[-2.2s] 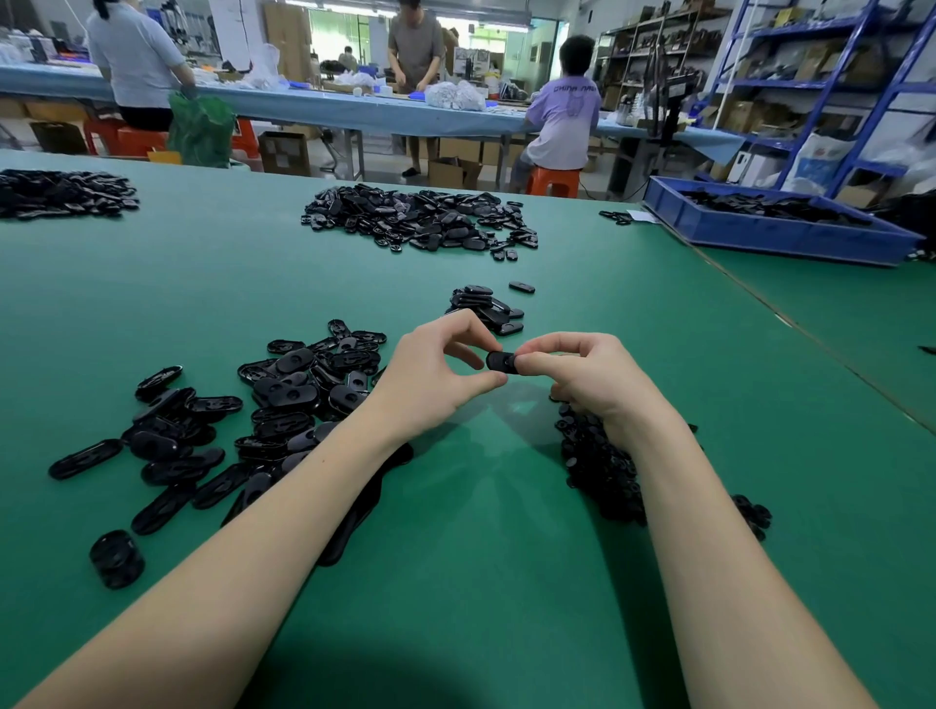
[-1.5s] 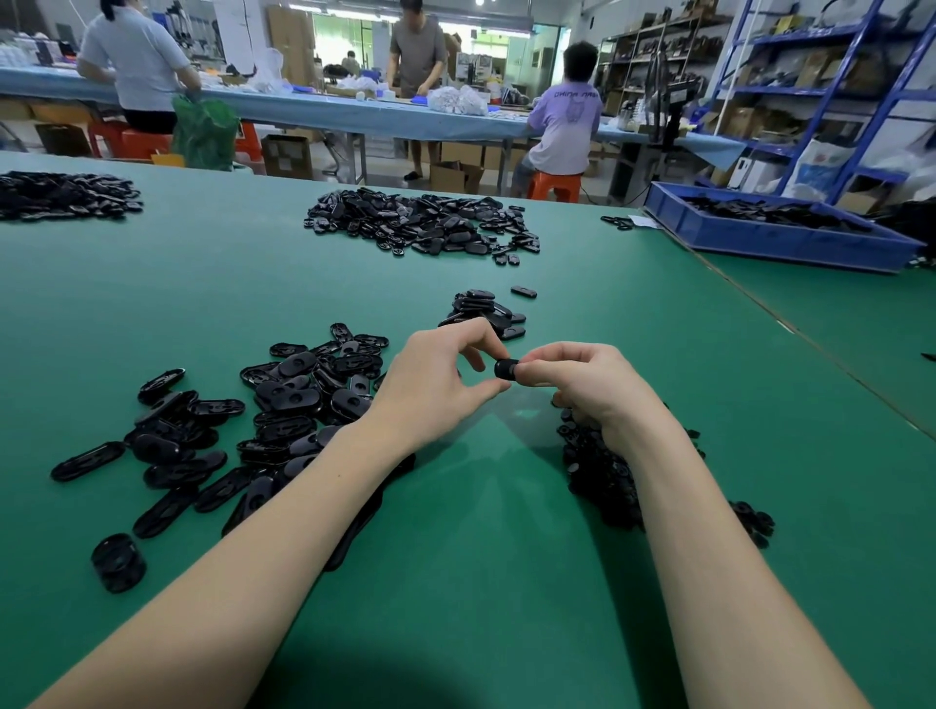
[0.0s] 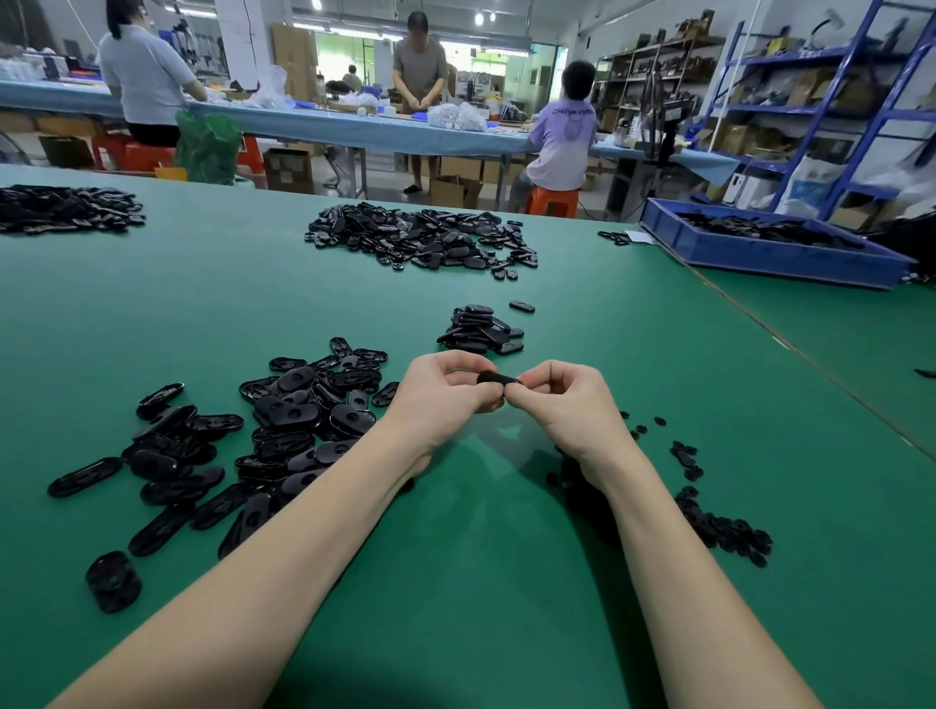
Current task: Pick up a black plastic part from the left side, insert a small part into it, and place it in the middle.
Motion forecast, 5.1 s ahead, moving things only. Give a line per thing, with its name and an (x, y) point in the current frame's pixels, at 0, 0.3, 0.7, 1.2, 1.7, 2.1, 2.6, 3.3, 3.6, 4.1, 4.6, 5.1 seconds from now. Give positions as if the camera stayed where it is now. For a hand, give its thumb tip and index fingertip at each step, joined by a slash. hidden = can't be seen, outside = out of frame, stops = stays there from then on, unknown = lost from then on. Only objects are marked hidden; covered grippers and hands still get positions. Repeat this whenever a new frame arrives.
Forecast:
black oval plastic part: (497, 379) (487, 374) (513, 357) (500, 337) stops
black oval plastic part: hidden (393, 473) (393, 473) (393, 473) (393, 473) (388, 467) (494, 413) (492, 404) (497, 404) (498, 389) (504, 388) (501, 381)
left hand: (498, 393)/(492, 375) (483, 383)/(483, 366) (458, 358)/(453, 356) (452, 333)/(452, 344) (449, 330)/(453, 364) (462, 356)/(463, 389) (492, 405)/(501, 410) (494, 425)/(500, 397) (488, 419)/(501, 390) (497, 401)/(489, 377) (495, 401)/(505, 381) (500, 401)/(502, 377)
right hand: (502, 388)/(519, 393) (500, 387)/(505, 369) (525, 367)/(527, 359) (499, 341)/(511, 342) (435, 439)/(438, 439) (410, 471)/(420, 463) (502, 407)/(509, 402) (538, 489)/(547, 468) (548, 460)/(545, 451) (519, 393)/(521, 392) (515, 386)/(516, 387) (511, 384)/(516, 380)

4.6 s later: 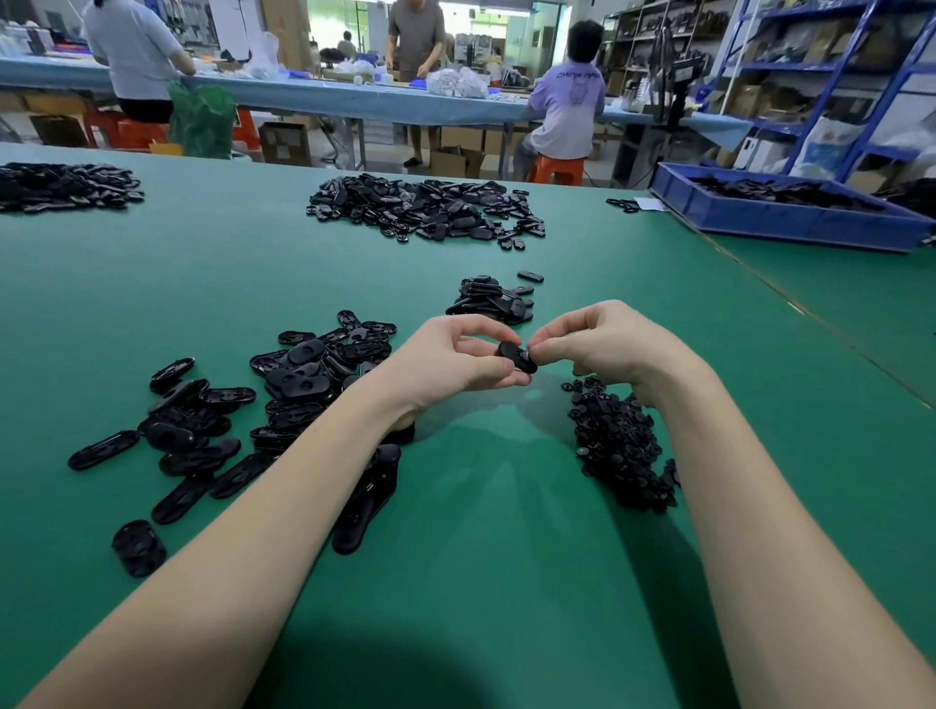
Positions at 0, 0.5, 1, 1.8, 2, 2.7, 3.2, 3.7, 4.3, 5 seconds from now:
black oval plastic part: (516, 357) (513, 350) (512, 342) (496, 336) (495, 337) (483, 319) (506, 299) hidden hidden hidden
left hand: (507, 370)/(518, 349) (513, 369)/(514, 345) (512, 353)/(517, 336) (495, 345)/(491, 328) (493, 347)/(488, 331) (483, 332)/(469, 319) (503, 296)/(499, 284) (490, 297)/(485, 290) (379, 325)/(360, 311) (417, 344)/(421, 325)
right hand: (528, 354)/(530, 355) (523, 352)/(529, 348) (513, 335)/(524, 346) (504, 343)/(517, 350) (500, 345)/(518, 351) (520, 320)/(503, 343) (529, 318)/(500, 354) (527, 323)/(501, 355) (508, 329)/(488, 360) (502, 333)/(485, 360)

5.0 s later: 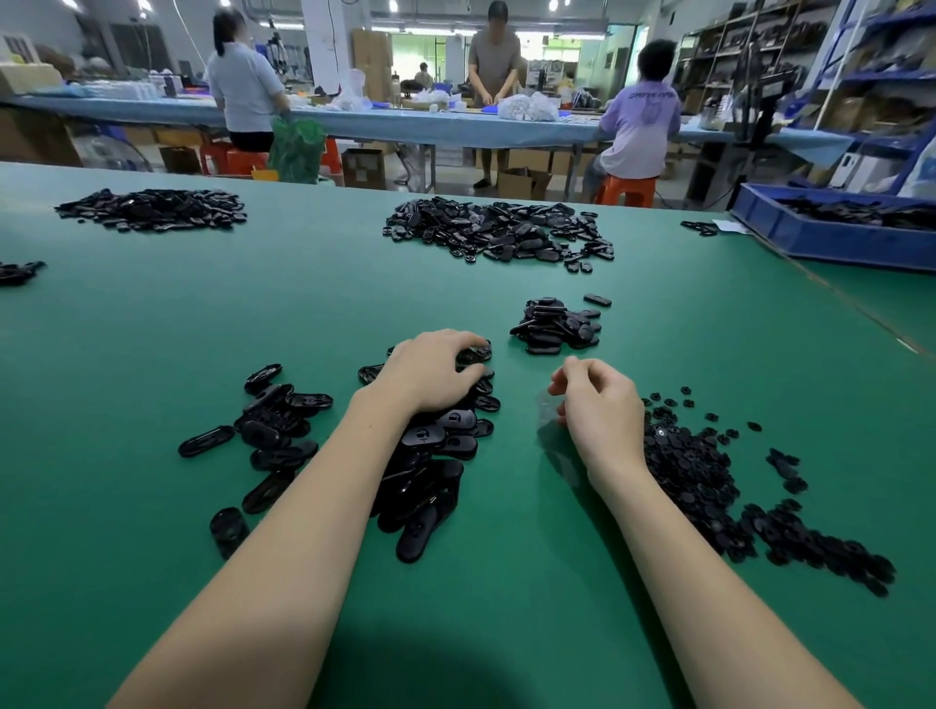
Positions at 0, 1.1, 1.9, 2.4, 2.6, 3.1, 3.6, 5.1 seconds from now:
black oval plastic part: (472, 355) (579, 356) (571, 364) (576, 364) (580, 366) (585, 367) (589, 371) (578, 380)
small black round insert: hidden hidden (633, 412) (595, 368) (593, 367) (597, 367) (600, 370) hidden
left hand: (482, 363)/(486, 344) (580, 340)/(592, 332) (546, 352)/(579, 353) (551, 353)/(580, 348) (558, 362)/(586, 355) (577, 374)/(592, 352) (582, 379)/(602, 358) (576, 388)/(580, 378)
right hand: (569, 357)/(550, 384) (628, 348)/(614, 365) (638, 410)/(639, 411) (595, 363)/(597, 364) (599, 366)/(597, 363) (604, 372)/(605, 370) (600, 373)/(600, 371) (586, 387)/(594, 390)

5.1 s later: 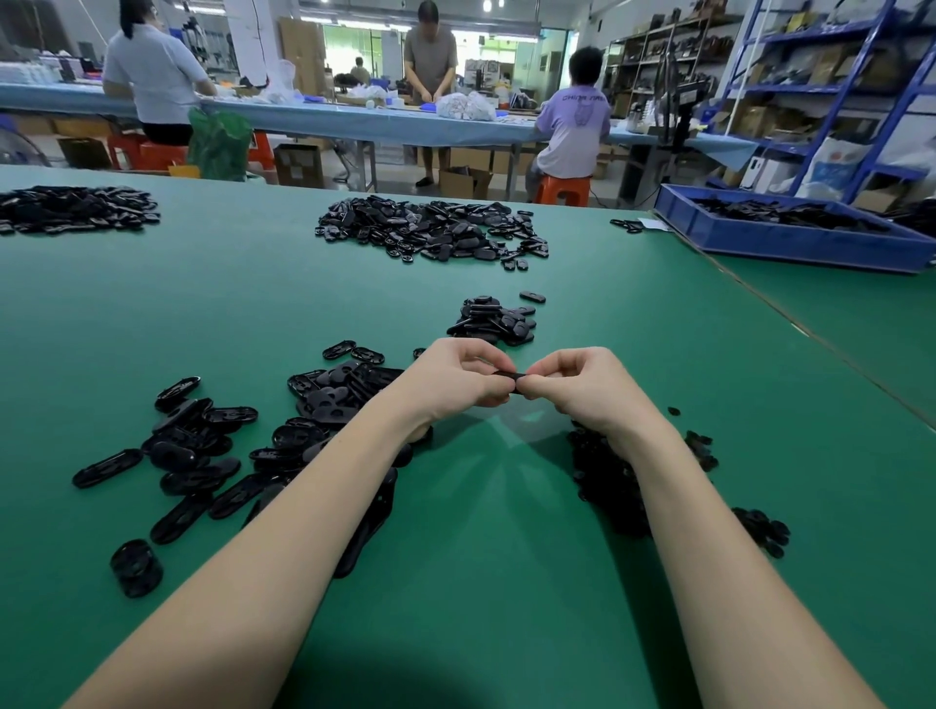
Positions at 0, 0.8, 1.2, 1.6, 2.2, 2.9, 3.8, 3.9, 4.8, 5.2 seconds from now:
black oval plastic part: (510, 377) (514, 376) (487, 305) hidden hidden hidden hidden hidden hidden hidden
black oval plastic part: hidden hidden hidden hidden hidden (485, 366) (504, 380) (505, 378) (518, 365) (523, 367)
small black round insert: hidden hidden hidden hidden hidden hidden (571, 408) (572, 407) (525, 369) (530, 365)
left hand: (509, 385)/(512, 375) (502, 389)/(506, 373) (493, 308)/(489, 303) (494, 296)/(480, 291) (465, 370)/(444, 327) (487, 345)/(496, 355) (487, 368)/(499, 366) (489, 374)/(496, 369) (521, 382)/(522, 363) (518, 343)/(522, 360)
right hand: (518, 383)/(526, 386) (531, 358)/(535, 364) (544, 358)/(539, 366) (546, 359)/(539, 366) (519, 372)/(514, 381) (565, 357)/(560, 367) (576, 407)/(572, 405) (579, 406)/(573, 403) (526, 370)/(527, 369) (531, 363)/(533, 366)

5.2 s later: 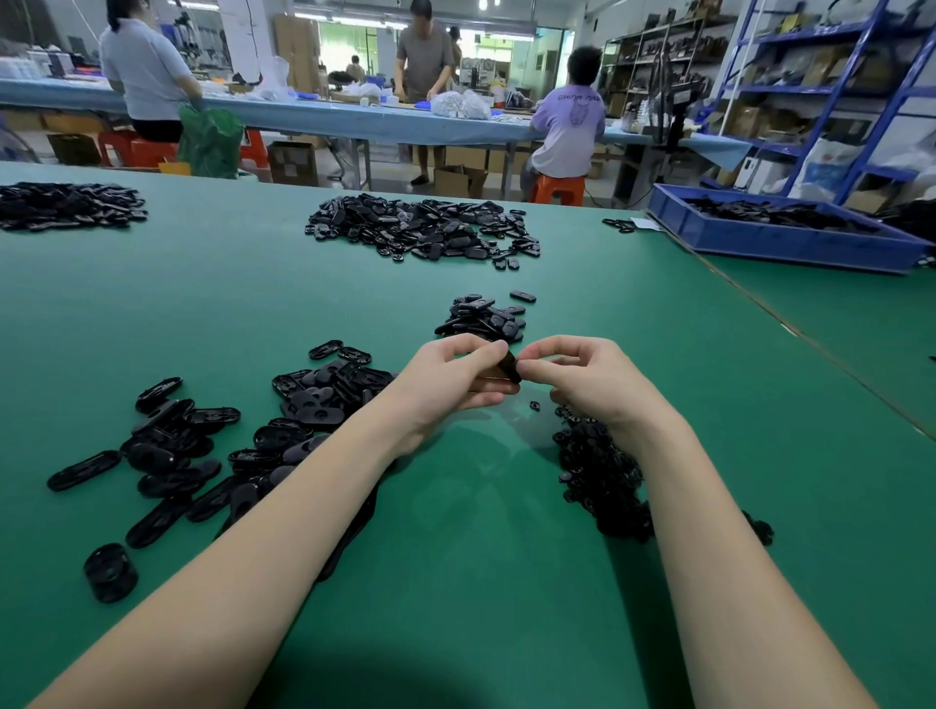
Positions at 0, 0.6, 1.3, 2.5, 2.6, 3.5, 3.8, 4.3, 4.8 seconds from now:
black oval plastic part: (509, 367) (512, 366) (510, 365) (499, 363) (499, 365) (493, 368) (481, 303) (479, 302) hidden
left hand: (504, 343)/(509, 360) (507, 349)/(507, 357) (504, 367)/(517, 353) (503, 378)/(509, 361) (504, 379)/(508, 363) (488, 377)/(494, 362) (484, 303)/(472, 304) (479, 272)/(463, 282) (410, 334)/(432, 339)

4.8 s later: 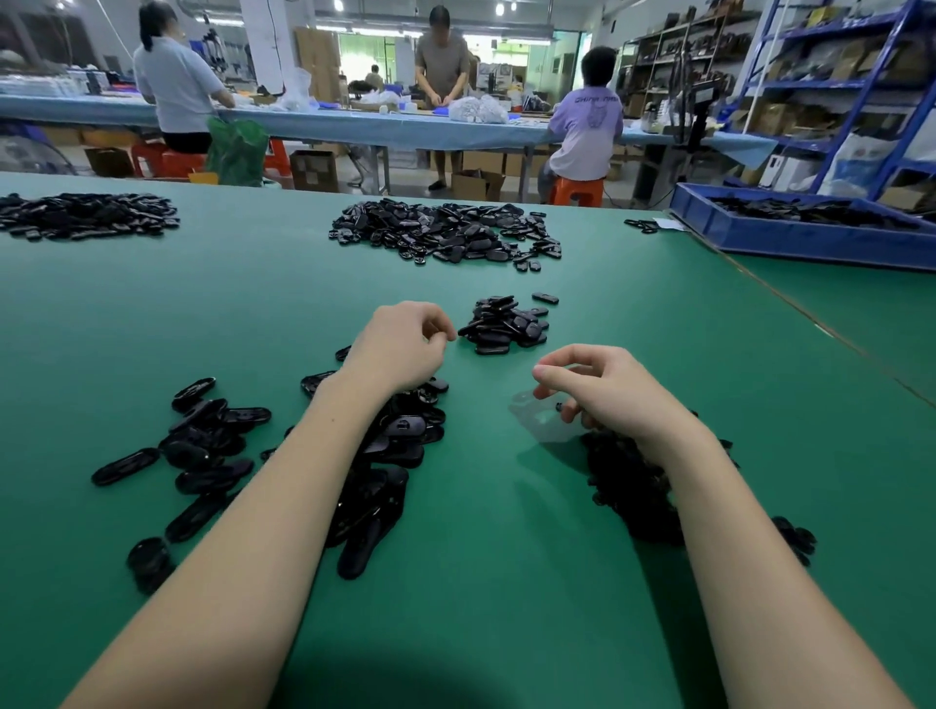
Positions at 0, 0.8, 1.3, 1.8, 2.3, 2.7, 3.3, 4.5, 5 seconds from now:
black oval plastic part: hidden (441, 385) (451, 366) (509, 361) (513, 363) (523, 368) (530, 377) (547, 357) (537, 354)
small black round insert: (560, 408) (560, 408) (560, 408) (551, 385) (541, 358) (538, 364) (538, 375) hidden hidden
left hand: (435, 335)/(457, 340) (450, 386)/(443, 377) (463, 378)/(457, 362) (521, 378)/(511, 355) (537, 376)/(510, 353) (542, 383)/(524, 357) (548, 389)/(533, 364) (540, 362)/(548, 354) (533, 367)/(537, 356)
right hand: (535, 366)/(536, 373) (541, 376)/(541, 384) (571, 380)/(570, 387) (563, 393)/(564, 393) (542, 365)/(543, 362) (539, 366)/(540, 367) (536, 374)/(545, 372) (545, 361)/(566, 362) (542, 361)/(555, 365)

